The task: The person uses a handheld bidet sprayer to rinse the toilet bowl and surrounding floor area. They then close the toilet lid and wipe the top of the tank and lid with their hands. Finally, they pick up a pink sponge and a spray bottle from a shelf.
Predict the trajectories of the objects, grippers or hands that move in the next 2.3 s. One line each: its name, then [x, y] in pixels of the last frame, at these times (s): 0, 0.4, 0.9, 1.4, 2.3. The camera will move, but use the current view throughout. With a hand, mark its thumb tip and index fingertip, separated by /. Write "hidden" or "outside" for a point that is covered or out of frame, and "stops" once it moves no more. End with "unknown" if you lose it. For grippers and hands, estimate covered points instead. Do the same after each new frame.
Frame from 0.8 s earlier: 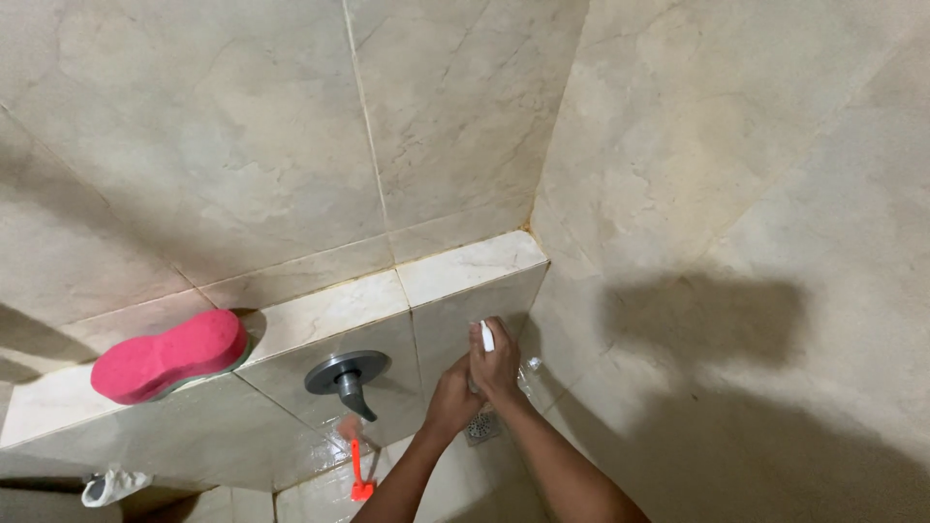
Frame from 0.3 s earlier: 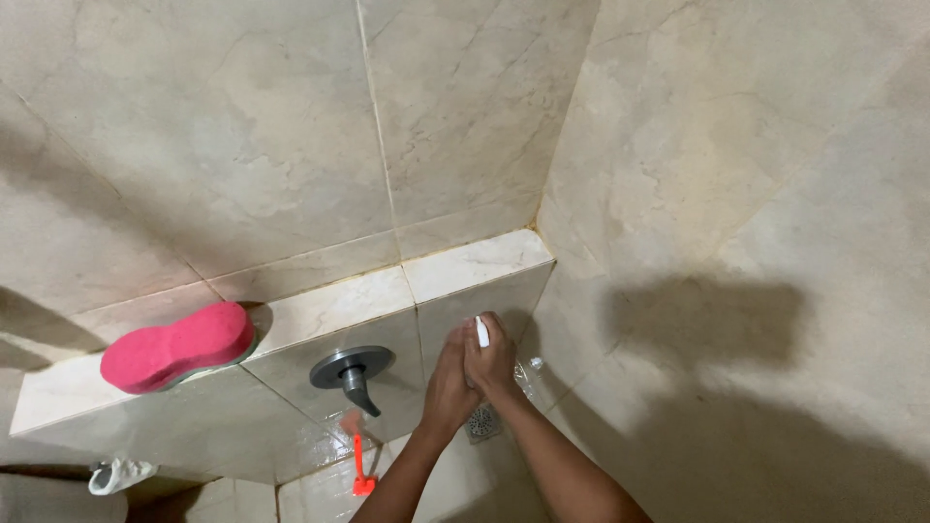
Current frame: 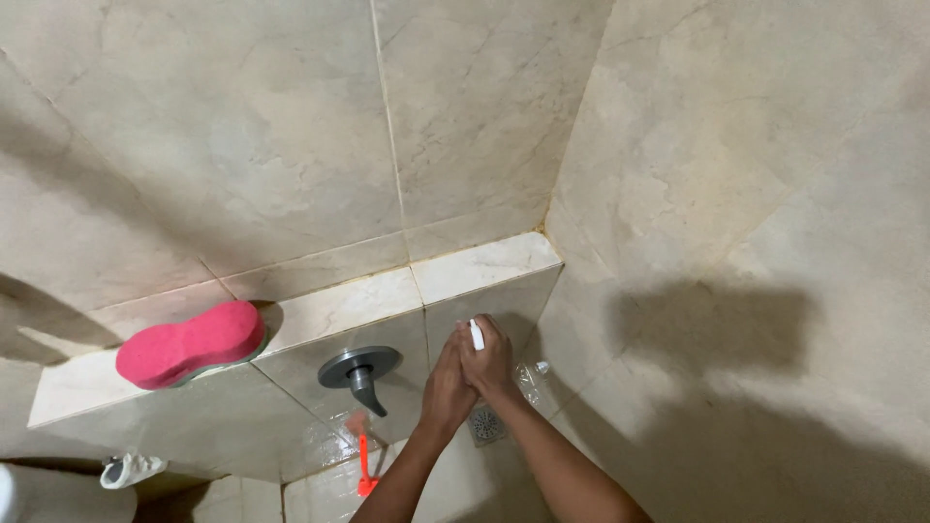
spray bottle with white nozzle: [477, 341] [465, 340] [445, 339] [435, 340] [419, 326]
left hand: [481, 372]/[463, 328] [471, 367]/[453, 325] [458, 366]/[429, 322] [446, 359]/[422, 326] [432, 334]/[414, 309]
right hand: [463, 322]/[471, 327] [449, 321]/[455, 329] [426, 321]/[437, 330] [413, 324]/[429, 334] [405, 317]/[416, 313]

